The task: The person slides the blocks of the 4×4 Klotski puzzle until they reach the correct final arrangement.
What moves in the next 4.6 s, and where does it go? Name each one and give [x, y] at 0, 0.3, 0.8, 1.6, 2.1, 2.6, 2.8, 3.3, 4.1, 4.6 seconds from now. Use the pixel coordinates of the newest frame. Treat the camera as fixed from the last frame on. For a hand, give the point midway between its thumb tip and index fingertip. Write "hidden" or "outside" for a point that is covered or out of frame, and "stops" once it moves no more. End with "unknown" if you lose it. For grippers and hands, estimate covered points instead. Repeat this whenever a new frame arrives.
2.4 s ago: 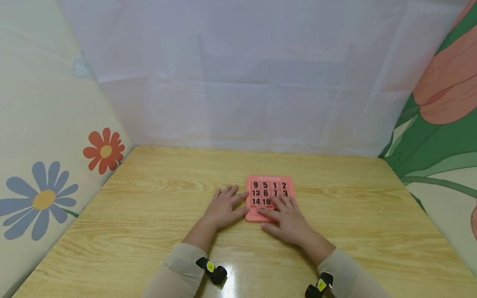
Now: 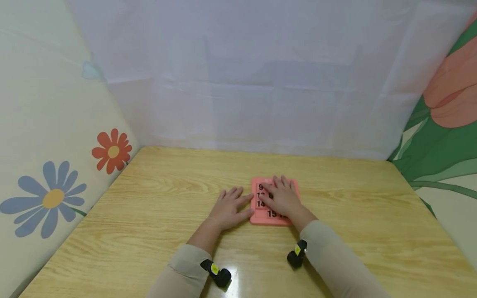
pink number 14 tile: [261, 204] [261, 205] [261, 211] stops
right hand: [245, 188] [245, 187] [245, 192] [249, 194] [267, 191] [276, 190] [274, 191] [269, 191] [267, 192] [273, 198]

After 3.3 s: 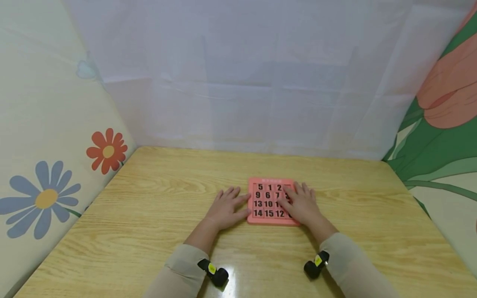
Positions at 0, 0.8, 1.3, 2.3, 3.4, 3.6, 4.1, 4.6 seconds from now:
pink number 8 tile: hidden hidden [290, 214] [290, 211] [288, 203] [289, 204] hidden hidden
right hand: [266, 191] [264, 191] [270, 198] [273, 203] [272, 198] [269, 199] [253, 207] unknown

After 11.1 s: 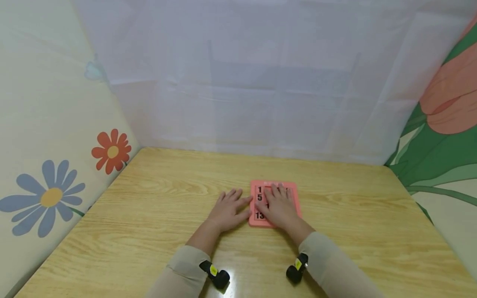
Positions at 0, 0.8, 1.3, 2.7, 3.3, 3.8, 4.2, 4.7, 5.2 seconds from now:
pink number 2 tile: hidden [279, 190] [276, 190] [269, 190] stops
right hand: [245, 194] [263, 194] [259, 194] [270, 193] [269, 194] [264, 194] [264, 195] [269, 203] [270, 203]

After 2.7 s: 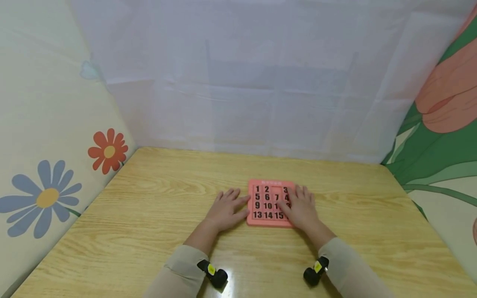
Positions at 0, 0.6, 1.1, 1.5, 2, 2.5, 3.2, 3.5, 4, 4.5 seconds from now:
right hand: [267, 192] [267, 193] [262, 194] [262, 194] [267, 202] [268, 202] unknown

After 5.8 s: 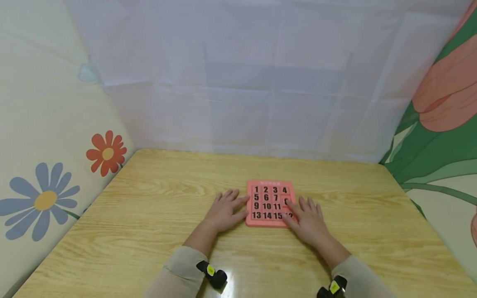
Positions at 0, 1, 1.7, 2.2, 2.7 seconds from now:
right hand: [269, 207] [269, 204] [273, 220] [273, 221] [272, 217]

